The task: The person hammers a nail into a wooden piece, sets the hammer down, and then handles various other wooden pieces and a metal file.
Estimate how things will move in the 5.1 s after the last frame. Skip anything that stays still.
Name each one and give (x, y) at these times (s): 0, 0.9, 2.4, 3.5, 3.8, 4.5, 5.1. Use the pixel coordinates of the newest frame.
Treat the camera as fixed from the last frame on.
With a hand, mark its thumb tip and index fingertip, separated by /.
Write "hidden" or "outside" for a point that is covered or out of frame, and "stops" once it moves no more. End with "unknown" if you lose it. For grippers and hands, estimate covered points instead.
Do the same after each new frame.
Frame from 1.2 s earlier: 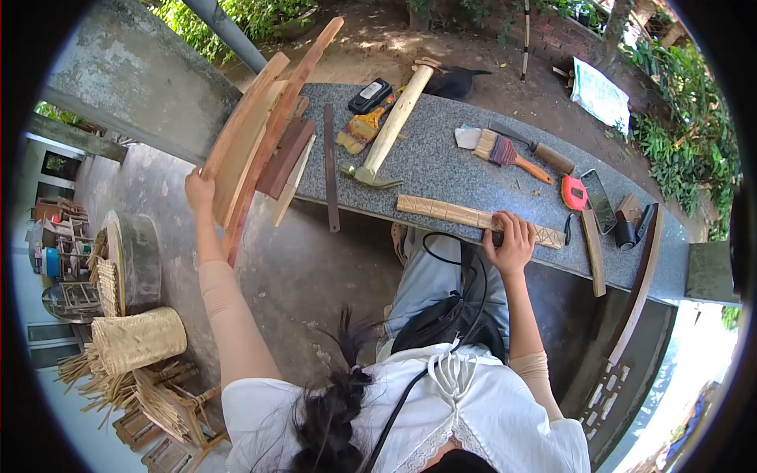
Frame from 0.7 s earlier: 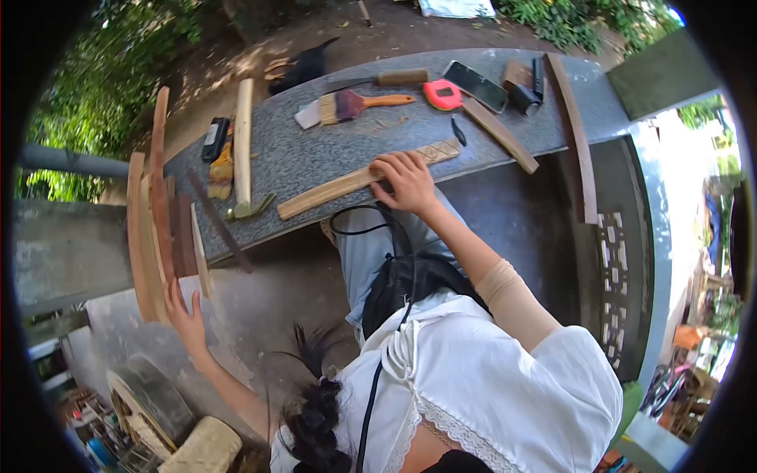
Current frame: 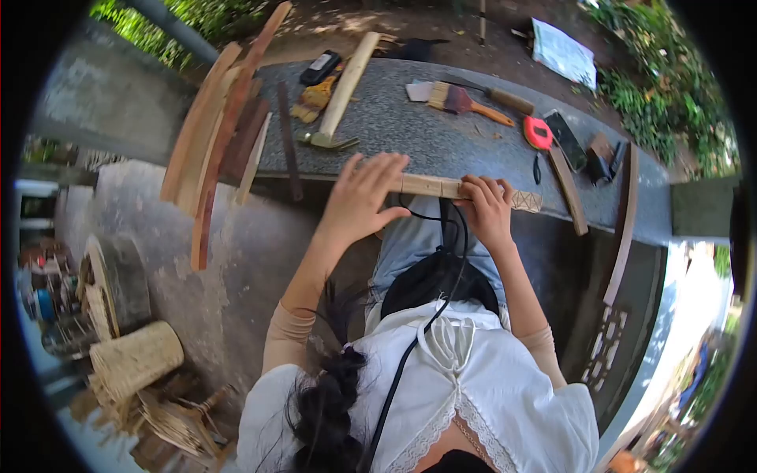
light carved wooden strip: (447, 189) (203, 126) hidden hidden hidden hidden hidden
short brown wooden piece: (569, 190) (569, 190) (402, 181) (320, 127) (344, 137) (386, 148) (421, 139)
long wide reddish-brown plank: (627, 225) (627, 225) (629, 223) (644, 198) (568, 169) (469, 188) (474, 197)
left hand: (408, 214)/(405, 158) (194, 154)/(180, 165) (401, 208)/(384, 196) (335, 174)/(314, 168) (355, 179)/(328, 168) (377, 162)/(362, 142) (454, 121)/(451, 86)
right hand: (454, 201)/(462, 187) (610, 223)/(613, 217) (625, 220)/(634, 224) (630, 249)/(649, 248) (585, 219)/(609, 196) (512, 197)/(520, 168) (559, 160)/(573, 150)

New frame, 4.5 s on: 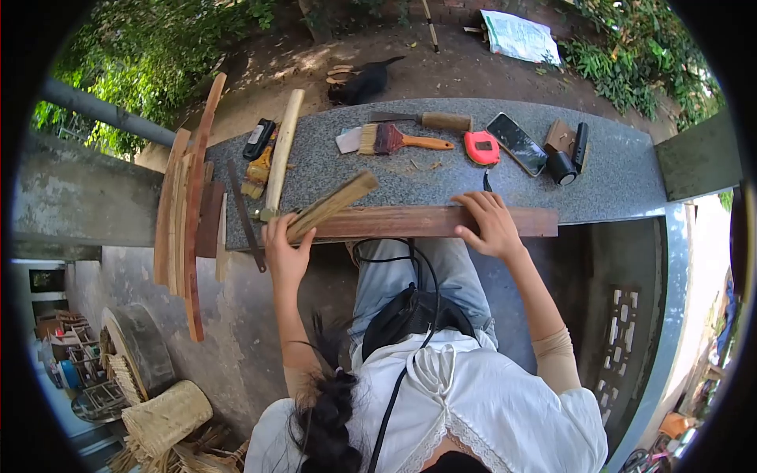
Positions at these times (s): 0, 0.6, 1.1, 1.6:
short brown wooden piece: (330, 206) (366, 184) stops
left hand: (314, 230)/(295, 216) (387, 163)/(377, 127) (367, 145)/(351, 119) (244, 203)/(227, 200)
right hand: (455, 231)/(459, 198) (503, 175)/(519, 158) (501, 172)/(517, 156) (499, 170)/(524, 150)

